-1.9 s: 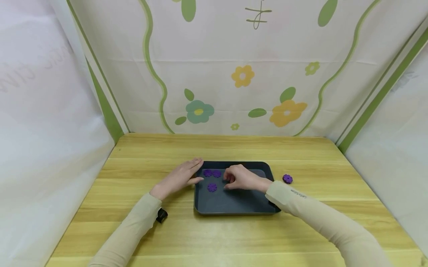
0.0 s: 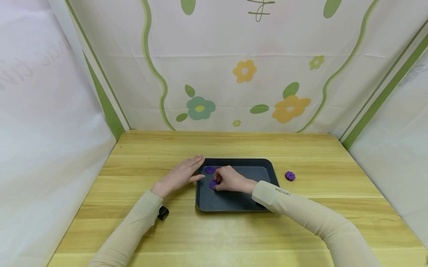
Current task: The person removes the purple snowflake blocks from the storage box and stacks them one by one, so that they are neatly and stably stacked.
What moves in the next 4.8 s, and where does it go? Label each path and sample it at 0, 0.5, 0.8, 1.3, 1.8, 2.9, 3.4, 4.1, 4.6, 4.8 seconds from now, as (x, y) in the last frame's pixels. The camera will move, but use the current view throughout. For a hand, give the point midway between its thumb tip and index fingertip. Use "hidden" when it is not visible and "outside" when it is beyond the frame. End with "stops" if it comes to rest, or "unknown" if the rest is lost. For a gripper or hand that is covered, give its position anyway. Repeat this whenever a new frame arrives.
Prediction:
purple snowflake block: (213, 185) (215, 185) (217, 185) (228, 180) (242, 176) (273, 167) (284, 170) (290, 174) stops
right hand: (214, 187) (216, 188) (218, 188) (230, 181) (244, 178) (277, 170) (288, 173) (295, 177) stops

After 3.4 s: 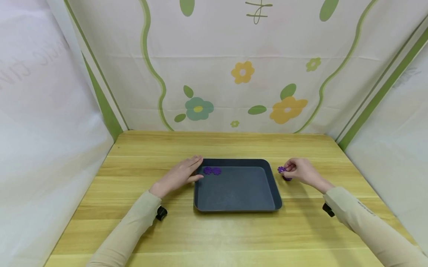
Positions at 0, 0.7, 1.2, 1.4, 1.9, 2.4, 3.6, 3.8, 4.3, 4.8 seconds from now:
right hand: (285, 173) (292, 177) (291, 178) (291, 178) (291, 177) (287, 171) (247, 168) (242, 169) (231, 173) (223, 175)

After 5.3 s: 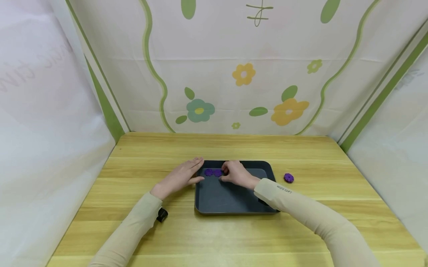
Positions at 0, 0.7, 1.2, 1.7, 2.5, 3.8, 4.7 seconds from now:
purple snowflake block: (218, 173) (218, 173) (217, 173) (218, 175) (205, 189) (209, 189) (219, 184)
right hand: (220, 176) (218, 175) (219, 176) (219, 177) (210, 186) (208, 191) (218, 187)

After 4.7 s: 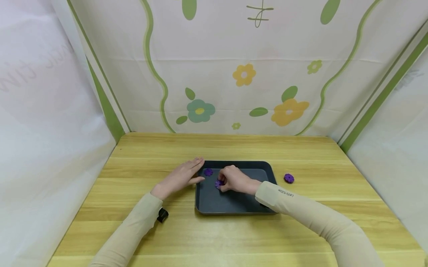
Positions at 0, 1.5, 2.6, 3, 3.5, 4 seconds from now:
purple snowflake block: (219, 184) (254, 169) (281, 169) (288, 174) stops
right hand: (218, 187) (255, 171) (284, 172) (290, 176) stops

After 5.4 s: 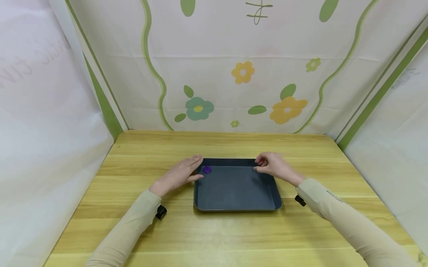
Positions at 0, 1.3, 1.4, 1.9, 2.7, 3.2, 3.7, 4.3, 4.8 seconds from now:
purple snowflake block: (207, 170) (207, 170) (207, 170) (207, 170) (206, 170) (205, 170) (203, 169) (207, 171) (214, 174)
right hand: (256, 168) (217, 172) (215, 172) (209, 173) (208, 171) (207, 172) (204, 172) (209, 173) (216, 176)

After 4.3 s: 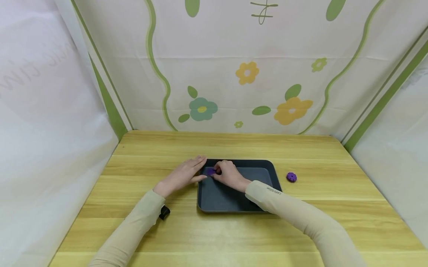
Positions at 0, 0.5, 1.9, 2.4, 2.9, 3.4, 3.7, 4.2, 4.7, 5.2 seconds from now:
purple snowflake block: (211, 172) (218, 175) (220, 174) (220, 175) (220, 175) (224, 176) (229, 174) (241, 168) (251, 168) (263, 168)
right hand: (213, 174) (220, 177) (221, 177) (220, 177) (220, 178) (225, 178) (229, 177) (243, 172) (254, 171) (267, 171)

